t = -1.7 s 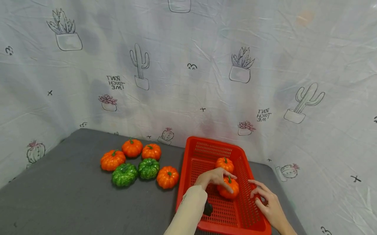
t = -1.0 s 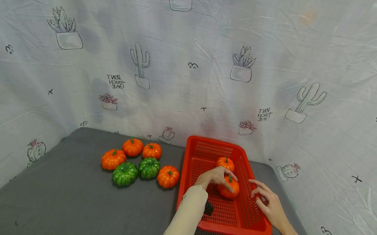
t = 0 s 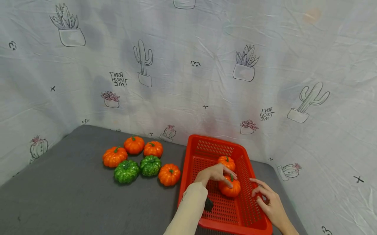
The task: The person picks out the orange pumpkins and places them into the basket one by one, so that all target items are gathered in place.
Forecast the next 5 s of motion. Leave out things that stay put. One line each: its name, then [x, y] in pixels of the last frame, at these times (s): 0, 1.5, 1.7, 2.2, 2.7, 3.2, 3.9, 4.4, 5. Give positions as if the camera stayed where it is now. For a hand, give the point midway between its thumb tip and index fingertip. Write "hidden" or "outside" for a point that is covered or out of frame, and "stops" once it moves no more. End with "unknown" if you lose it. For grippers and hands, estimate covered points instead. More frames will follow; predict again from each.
left hand: [234, 186] [236, 186] [237, 184] [239, 174] [235, 171] [208, 167] [164, 168] [124, 158] [97, 149]

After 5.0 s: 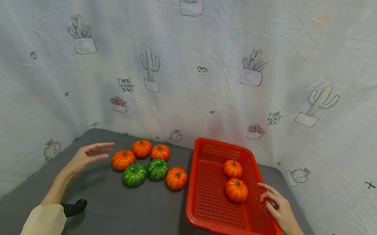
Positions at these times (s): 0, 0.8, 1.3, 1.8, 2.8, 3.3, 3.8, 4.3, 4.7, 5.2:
large orange pumpkin: [123, 161] [123, 161] [123, 161] [123, 161] [123, 158] [116, 151] [117, 146] [123, 150] [125, 153] [135, 158]
left hand: [106, 151] [106, 146] [115, 150] [123, 153] [127, 156] [119, 146] [120, 140] [127, 145] [129, 148] [140, 152]

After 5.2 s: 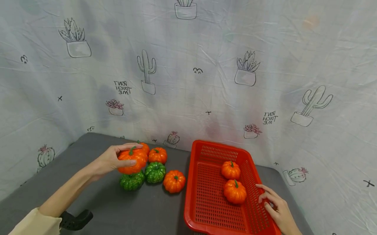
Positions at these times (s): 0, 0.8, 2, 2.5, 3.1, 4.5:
large orange pumpkin: [132, 161] [160, 173] [199, 190] [217, 196] [234, 201] [240, 191]
left hand: [136, 155] [166, 170] [208, 187] [227, 193] [242, 199] [250, 186]

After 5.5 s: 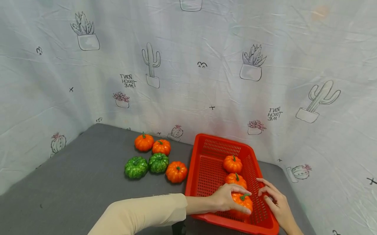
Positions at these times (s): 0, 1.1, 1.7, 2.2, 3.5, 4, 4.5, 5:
large orange pumpkin: [240, 206] [245, 212] [244, 213] [241, 214] stops
left hand: [250, 206] [253, 216] [250, 214] [248, 216] [243, 215] stops

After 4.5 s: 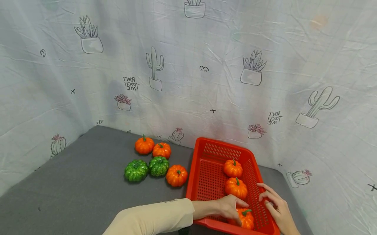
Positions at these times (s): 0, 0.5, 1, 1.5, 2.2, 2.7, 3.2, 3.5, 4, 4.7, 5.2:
left hand: [245, 220] [245, 219] [246, 219] [240, 209] [227, 200] [199, 182] [160, 163] [141, 152] [129, 145] [128, 138] [138, 142]

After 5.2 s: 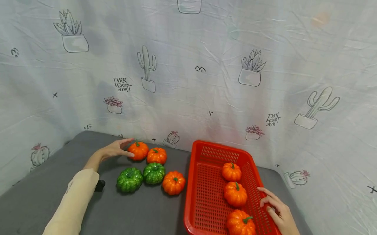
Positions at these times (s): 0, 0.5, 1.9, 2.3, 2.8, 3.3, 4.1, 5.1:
orange pumpkin: [138, 151] [138, 151] [133, 145] [132, 147] [131, 148] [131, 148] [142, 151] [182, 151]
left hand: [131, 148] [138, 149] [138, 143] [136, 147] [136, 147] [137, 145] [149, 148] [188, 151]

